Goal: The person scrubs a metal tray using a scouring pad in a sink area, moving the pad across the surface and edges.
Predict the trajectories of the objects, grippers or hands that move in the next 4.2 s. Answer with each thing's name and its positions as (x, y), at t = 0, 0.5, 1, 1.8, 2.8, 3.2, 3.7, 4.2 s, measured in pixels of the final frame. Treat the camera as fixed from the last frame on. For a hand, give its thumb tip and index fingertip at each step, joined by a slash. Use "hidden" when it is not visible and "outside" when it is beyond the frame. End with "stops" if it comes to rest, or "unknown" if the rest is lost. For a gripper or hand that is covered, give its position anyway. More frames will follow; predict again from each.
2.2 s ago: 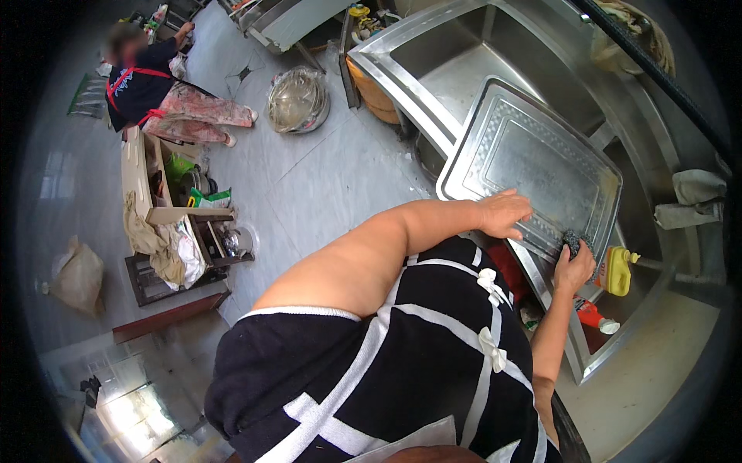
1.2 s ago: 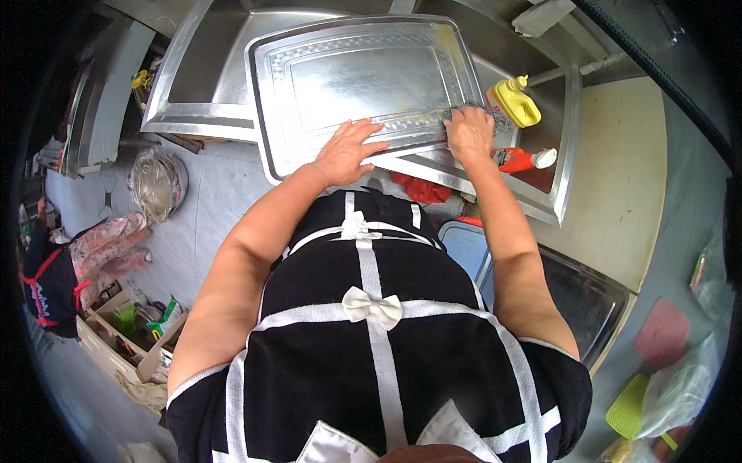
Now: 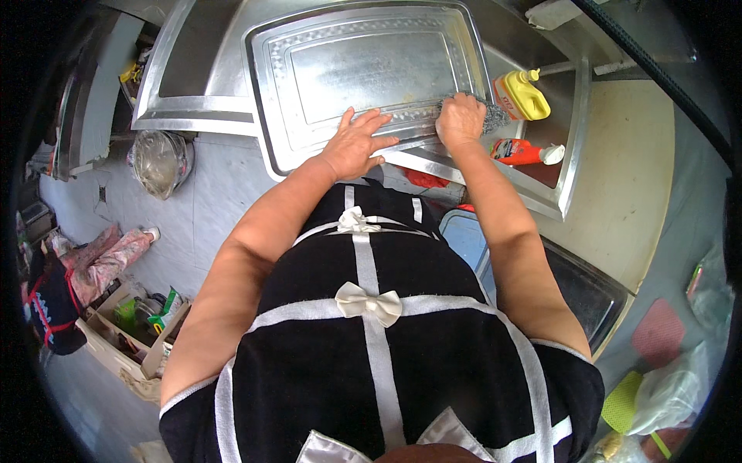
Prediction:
steel wool scouring pad: (478, 115) (459, 123) (443, 112) (476, 107) (437, 116) (445, 115) (440, 110) (471, 113)
right hand: (440, 112)/(441, 112) (435, 119)/(437, 120) (404, 119)/(406, 117) (452, 104)/(457, 101) (412, 108)/(412, 108) (418, 109)/(419, 106) (433, 105)/(440, 105) (453, 103)/(461, 101)

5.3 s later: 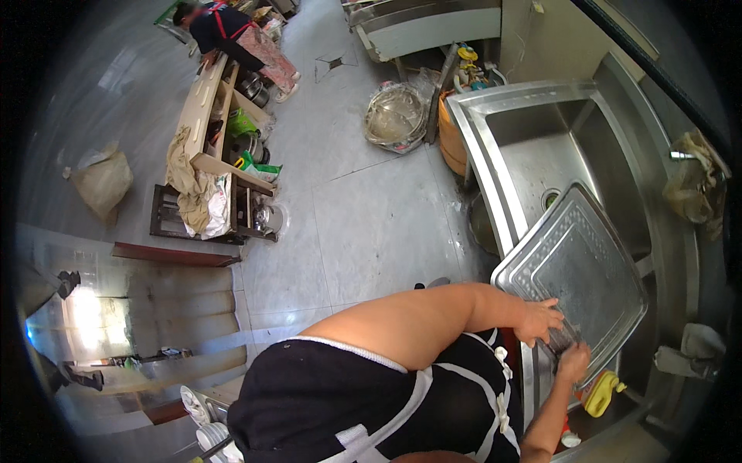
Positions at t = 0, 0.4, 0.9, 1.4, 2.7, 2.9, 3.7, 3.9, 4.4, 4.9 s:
rectangular metal tray: (576, 284) (577, 282) (577, 282) (577, 280) (585, 291) (586, 297) (588, 297) (583, 291) (590, 283) (594, 290)
left hand: (529, 348)/(544, 345) (529, 347)/(544, 344) (530, 346)/(545, 344) (530, 345)/(545, 341) (517, 320)/(541, 314) (519, 321)/(543, 314) (521, 323)/(545, 315) (517, 319)/(541, 315) (522, 327)/(547, 317) (528, 331)/(553, 320)
right hand: (574, 343)/(576, 346) (574, 340)/(575, 344) (576, 342)/(577, 346) (574, 341)/(575, 344) (577, 349)/(576, 352) (565, 336)/(564, 338) (569, 340)/(568, 339) (566, 334)/(566, 335) (579, 341)/(581, 344) (584, 349)/(586, 350)

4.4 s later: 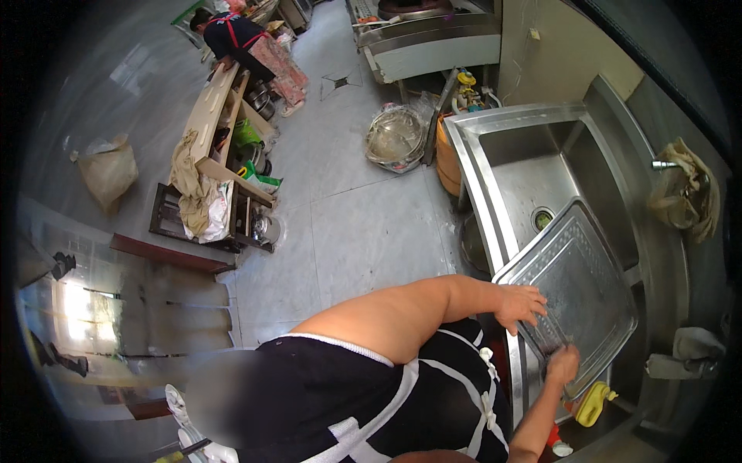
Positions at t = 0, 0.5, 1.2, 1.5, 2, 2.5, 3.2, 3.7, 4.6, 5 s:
steel wool scouring pad: (559, 358) (563, 366) (567, 375) (560, 363) (560, 364) (564, 370) (555, 351) (553, 351) (562, 371) (558, 362)
right hand: (565, 349)/(566, 352) (570, 357)/(572, 358) (573, 366)/(574, 369) (565, 353)/(567, 354) (565, 354)/(567, 356) (571, 361)/(571, 362) (559, 346)/(562, 348) (558, 344)/(561, 347) (570, 361)/(571, 363) (564, 352)/(566, 355)

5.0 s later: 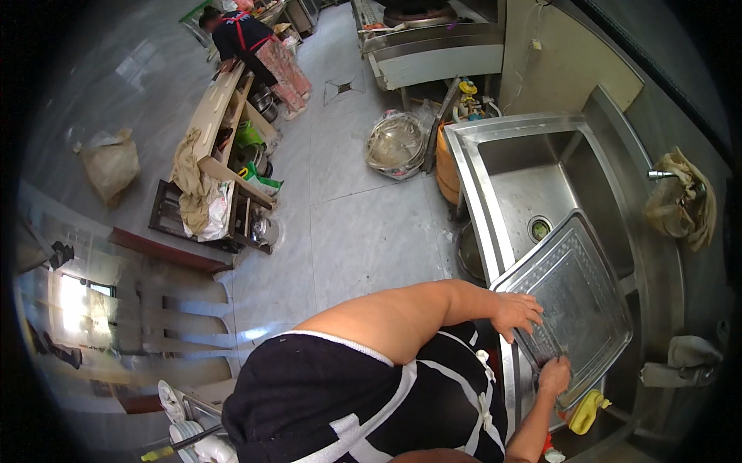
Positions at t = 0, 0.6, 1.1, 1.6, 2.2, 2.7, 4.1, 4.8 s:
steel wool scouring pad: (551, 367) (558, 375) (558, 375) (558, 376) (554, 360) (541, 349) (573, 388) (559, 394)
left hand: (509, 341)/(530, 333) (509, 342)/(531, 333) (509, 342)/(530, 333) (503, 339)/(525, 332) (506, 338)/(525, 330) (514, 268)/(510, 250) (514, 258)/(506, 250) (550, 262)/(542, 231)
right hand: (556, 357)/(559, 360) (564, 366)/(566, 367) (565, 367)/(565, 370) (562, 370)/(563, 370) (549, 347)/(550, 345) (530, 330)/(532, 331) (587, 388)/(589, 387) (574, 397)/(572, 388)

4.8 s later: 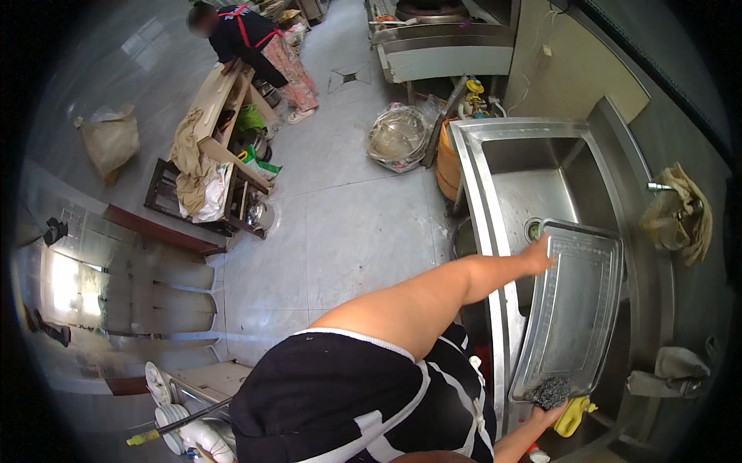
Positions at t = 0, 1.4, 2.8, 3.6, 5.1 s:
rectangular metal tray: (573, 313) (574, 300) (574, 302) (574, 303) (578, 295)
steel wool scouring pad: (551, 392) (541, 374) (548, 340) (537, 323) (558, 307)
left hand: (550, 261)/(543, 230) (524, 302)/(531, 277) (520, 294)/(530, 276) (522, 291)/(529, 269) (523, 302)/(534, 283)
right hand: (565, 395)/(563, 387) (550, 388)/(544, 380) (534, 343)/(541, 341) (518, 325)/(523, 326) (547, 309)/(549, 307)

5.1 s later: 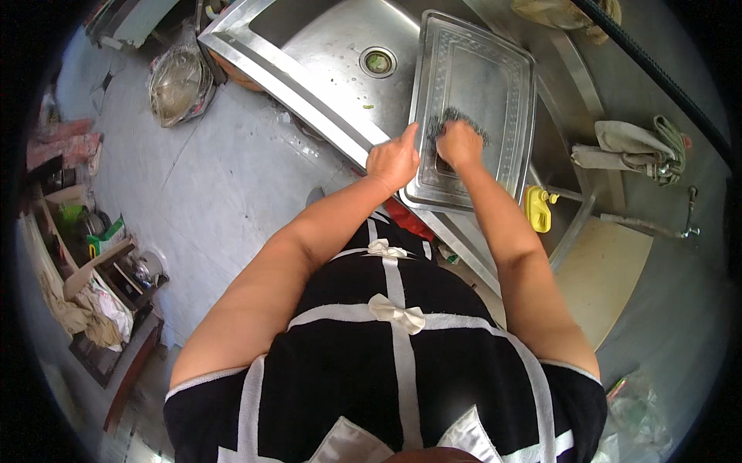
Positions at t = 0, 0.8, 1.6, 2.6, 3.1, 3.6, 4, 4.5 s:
steel wool scouring pad: (456, 130) (462, 177) (449, 143) (455, 132) (460, 135) (457, 161) (457, 138) (461, 123)
left hand: (414, 152)/(412, 124) (409, 151)/(406, 119) (399, 145)/(385, 115) (411, 153)/(401, 126) (418, 156)/(411, 128) (419, 158)/(411, 129) (417, 154)/(409, 128) (414, 155)/(407, 128)
right hand: (445, 138)/(445, 133) (448, 186)/(449, 183) (440, 149)/(438, 149) (448, 140)/(451, 138) (457, 142)/(462, 140) (456, 169)/(460, 167) (456, 145)/(459, 144) (455, 130)/(459, 131)

